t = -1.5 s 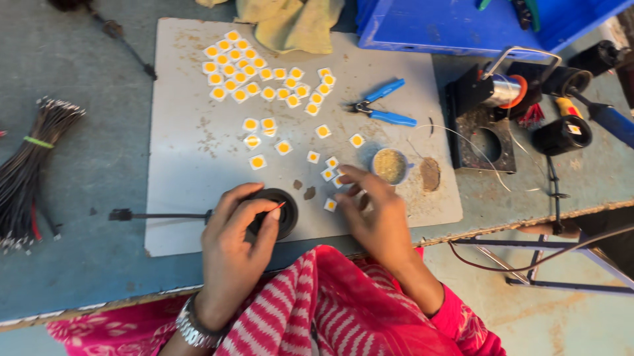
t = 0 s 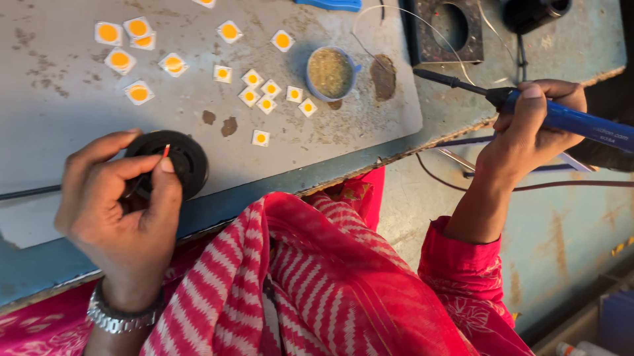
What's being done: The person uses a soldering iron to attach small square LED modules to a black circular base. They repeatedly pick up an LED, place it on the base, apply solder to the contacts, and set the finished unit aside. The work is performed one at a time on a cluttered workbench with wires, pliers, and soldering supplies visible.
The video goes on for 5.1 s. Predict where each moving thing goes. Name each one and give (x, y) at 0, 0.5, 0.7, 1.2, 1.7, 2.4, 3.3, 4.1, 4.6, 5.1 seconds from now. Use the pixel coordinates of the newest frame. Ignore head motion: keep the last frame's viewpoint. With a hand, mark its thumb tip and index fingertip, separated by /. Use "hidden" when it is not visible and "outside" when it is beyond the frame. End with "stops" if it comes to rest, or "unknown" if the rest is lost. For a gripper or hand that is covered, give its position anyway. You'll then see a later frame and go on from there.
blue soldering iron: (540, 109) (497, 98) (497, 93) (530, 77) (498, 78) (363, 111) (301, 84) (258, 82) (394, 118) (362, 120)
black circular base with cable: (166, 167) (171, 166) (173, 166) (191, 159) (201, 153) (197, 142) (194, 141) (214, 143) stops
left hand: (165, 163)/(153, 167) (170, 161)/(157, 165) (171, 163)/(157, 163) (188, 158)/(175, 160) (205, 156)/(188, 147) (202, 144)/(185, 137) (196, 141)/(184, 133) (211, 148)/(207, 141) stops
right hand: (540, 90)/(532, 99) (518, 85)/(512, 95) (519, 77)/(515, 87) (557, 68)/(537, 80) (527, 65)/(504, 67) (378, 106)/(382, 96) (318, 140)/(340, 109) (280, 130)/(290, 98) (410, 107)/(403, 103) (374, 109)/(372, 102)

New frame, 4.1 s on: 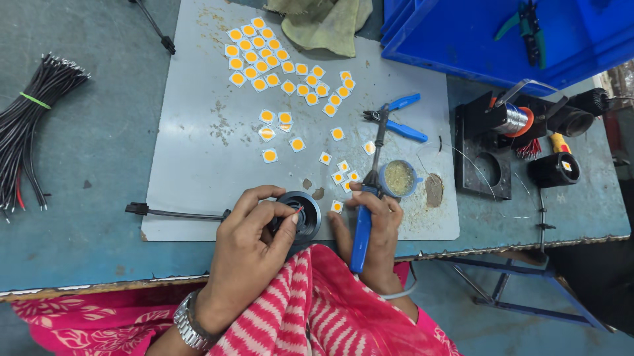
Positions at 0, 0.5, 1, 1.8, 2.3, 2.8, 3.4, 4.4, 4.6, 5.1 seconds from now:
blue soldering iron: (369, 198) (447, 242) (431, 239) (437, 239) (452, 296) (433, 271) (366, 189) (343, 198) (341, 195) (459, 186)
small square LED module: (337, 207) (337, 207) (337, 207) (337, 207) (337, 207) (337, 207) (340, 205) (314, 210) (312, 214) (316, 219)
right hand: (335, 218)/(358, 199) (446, 232)/(438, 227) (419, 226)/(416, 219) (426, 227)/(423, 220) (434, 304)/(449, 288) (411, 279)/(422, 272) (340, 208)/(355, 191) (325, 223)/(328, 223) (314, 219)/(329, 210) (389, 209)/(448, 188)

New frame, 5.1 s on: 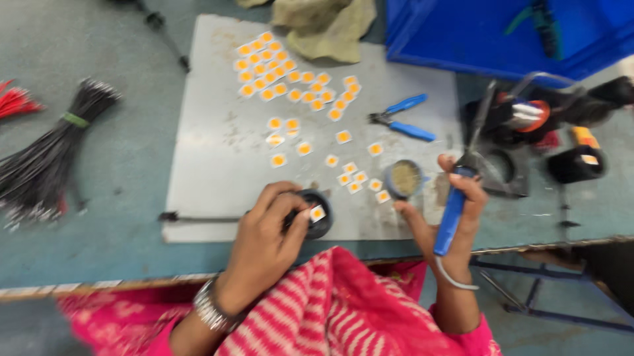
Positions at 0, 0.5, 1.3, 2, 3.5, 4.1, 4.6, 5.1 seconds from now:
blue soldering iron: (463, 178) (447, 169) (395, 176) (378, 184) (391, 186) (393, 176) (398, 181) (403, 174)
small blue cup of flux: (404, 179) (405, 179) (343, 204) (334, 208) (341, 216) (343, 212) (350, 216) (349, 207)
right hand: (394, 205)/(451, 180) (388, 195)/(437, 165) (347, 233)/(381, 189) (341, 232)/(362, 206) (348, 241)/(379, 201) (354, 239)/(385, 182) (362, 244)/(391, 192) (355, 234)/(399, 170)

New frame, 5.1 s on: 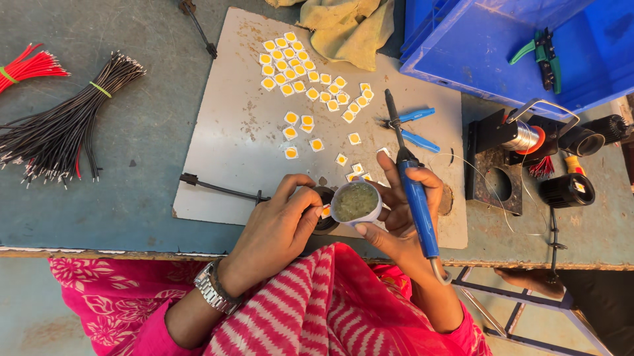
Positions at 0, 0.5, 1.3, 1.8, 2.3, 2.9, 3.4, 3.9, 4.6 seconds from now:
blue soldering iron: (411, 178) (487, 211) (361, 211) (353, 198) (356, 199) (358, 203) (367, 198) (361, 204) (370, 198)
small blue cup of flux: (357, 203) (432, 204) (442, 209) stops
left hand: (318, 211)/(313, 206) (319, 217)/(315, 210) (313, 217)/(311, 209) (312, 222)/(310, 211) (311, 216)/(310, 209) (315, 219)/(312, 210) stops
right hand: (359, 230)/(408, 173) (420, 220)/(479, 206) (339, 238)/(349, 229) (334, 235)/(342, 214) (338, 231)/(343, 223) (336, 227)/(347, 221) (342, 219)/(359, 211) (346, 223)/(350, 218) (348, 242)/(363, 211)

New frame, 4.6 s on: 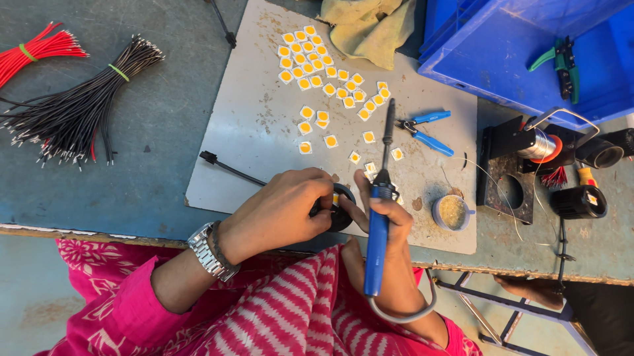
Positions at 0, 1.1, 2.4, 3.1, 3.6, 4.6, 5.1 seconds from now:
blue soldering iron: (381, 198) (365, 178) (435, 198) (444, 210) (440, 211) (424, 216) (421, 216)
right hand: (357, 240)/(375, 210) (348, 212)/(361, 184) (384, 221)/(424, 203) (396, 229)/(437, 214) (392, 228)/(435, 215) (381, 234)/(419, 220) (378, 234)/(416, 218)

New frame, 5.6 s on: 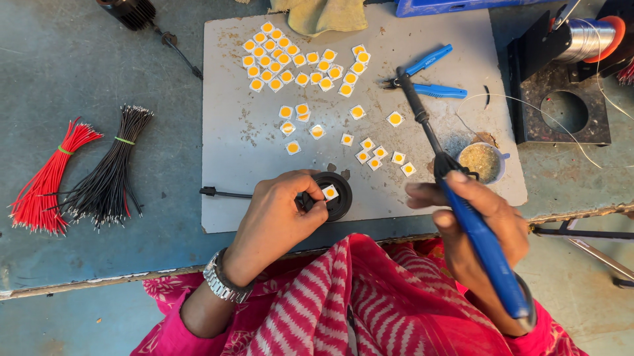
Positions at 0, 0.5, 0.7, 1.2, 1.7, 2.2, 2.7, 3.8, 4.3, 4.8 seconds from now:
blue soldering iron: (458, 193) (481, 202) (485, 231) (449, 230) (445, 222) (439, 217) (445, 216) (439, 217) (446, 215) (443, 213)
right hand: (440, 207)/(453, 177) (488, 234)/(491, 188) (495, 229)/(488, 209) (413, 223)/(410, 210) (410, 214)/(408, 201) (406, 208)/(402, 199) (410, 208)/(405, 198) (405, 211)/(396, 199) (411, 206)/(407, 196) (408, 207)/(404, 197)

